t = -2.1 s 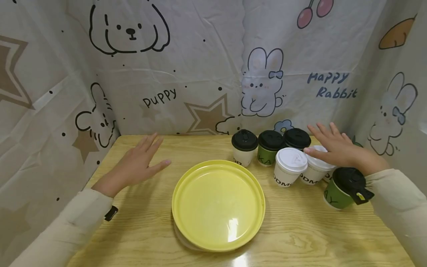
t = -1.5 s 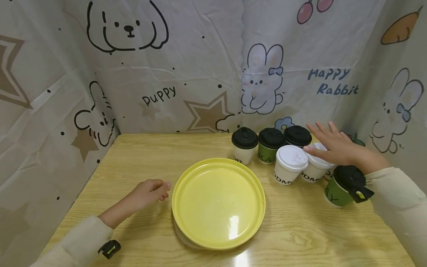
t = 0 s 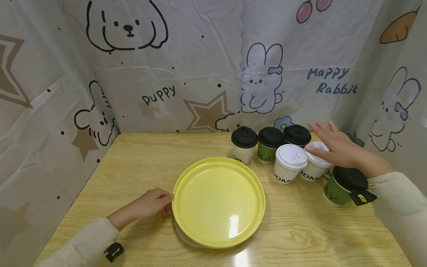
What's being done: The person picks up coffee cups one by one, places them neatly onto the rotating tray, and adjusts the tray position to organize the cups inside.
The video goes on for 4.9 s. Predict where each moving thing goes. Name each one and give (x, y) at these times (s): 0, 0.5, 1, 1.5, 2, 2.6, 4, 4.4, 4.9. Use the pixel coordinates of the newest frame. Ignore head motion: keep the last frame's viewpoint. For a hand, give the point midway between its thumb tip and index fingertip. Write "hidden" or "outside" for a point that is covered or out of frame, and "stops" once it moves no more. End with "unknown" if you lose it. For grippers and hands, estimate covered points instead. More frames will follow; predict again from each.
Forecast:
green paper cup with black lid: (344, 186) (344, 186) (344, 186) (346, 183) (347, 183) (346, 177) (219, 209) (216, 213) (215, 216)
right hand: (298, 135) (331, 141) (349, 168) (345, 173) (342, 175) (341, 169) (216, 204) (213, 208) (212, 211)

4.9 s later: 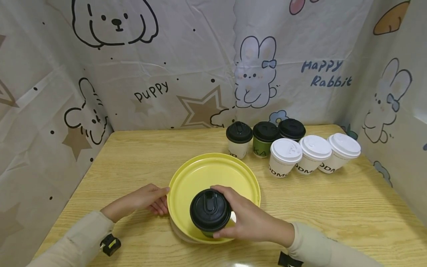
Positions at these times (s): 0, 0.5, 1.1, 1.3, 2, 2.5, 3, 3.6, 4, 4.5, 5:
green paper cup with black lid: (210, 213) (210, 213) (212, 212) (212, 212) (209, 212) (202, 211) (202, 210) (202, 210) (202, 210) (197, 209) (189, 203)
left hand: (167, 196) (167, 196) (166, 197) (166, 197) (166, 194) (168, 186) (168, 185) (165, 206) (167, 216) (167, 210) (165, 196)
right hand: (207, 208) (208, 207) (236, 197) (245, 197) (246, 206) (247, 217) (247, 213) unknown

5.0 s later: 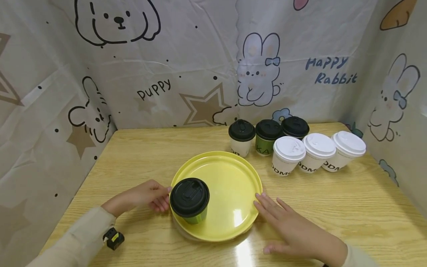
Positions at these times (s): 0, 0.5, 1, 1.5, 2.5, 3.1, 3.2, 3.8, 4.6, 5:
green paper cup with black lid: (191, 201) (189, 200) (189, 199) (189, 199) (184, 184) stops
left hand: (168, 194) (167, 191) (168, 212) (172, 220) (167, 196) (167, 197) (167, 203) (170, 213) stops
right hand: (252, 222) (250, 222) (256, 199) (255, 196) (250, 223) (252, 207) (253, 200) unknown

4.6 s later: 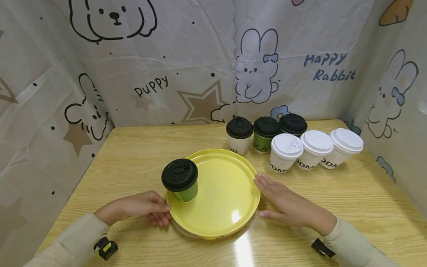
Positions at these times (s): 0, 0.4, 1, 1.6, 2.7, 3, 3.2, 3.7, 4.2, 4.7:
white paper cup with white lid: (285, 154) (285, 154) (285, 154) (283, 154) (281, 155) (281, 155) (277, 155) (246, 177) (216, 202) (204, 207)
right hand: (251, 194) (251, 187) (267, 151) (272, 145) unknown

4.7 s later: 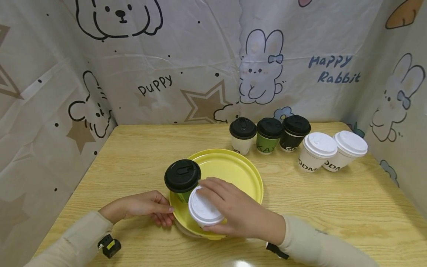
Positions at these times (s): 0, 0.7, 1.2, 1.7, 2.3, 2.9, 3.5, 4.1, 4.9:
green paper cup with black lid: (184, 181) (184, 181) (184, 181) (184, 181) (184, 181) (184, 181) (184, 181) (186, 172) (189, 167)
white paper cup with white lid: (207, 207) (204, 206) (205, 207) (205, 207) (206, 207) (206, 207) (206, 207) (195, 201) (190, 197)
left hand: (171, 212) (171, 212) (171, 213) (171, 213) (171, 212) (171, 212) (171, 212) (167, 198) (166, 191)

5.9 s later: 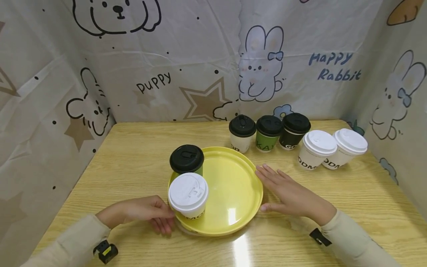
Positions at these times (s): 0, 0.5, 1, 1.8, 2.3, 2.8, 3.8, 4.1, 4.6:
green paper cup with black lid: (187, 165) (188, 165) (192, 160) (203, 155) (202, 155) (202, 155) (213, 153) stops
white paper cup with white lid: (189, 196) (189, 196) (185, 191) (183, 178) (183, 178) (183, 178) (186, 168) stops
left hand: (170, 217) (173, 217) (170, 208) (167, 190) (165, 203) (172, 212) (168, 196) (168, 198) (169, 205)
right hand: (252, 187) (251, 188) (252, 198) (249, 222) (250, 206) (254, 191) (252, 208) (253, 207) (256, 197)

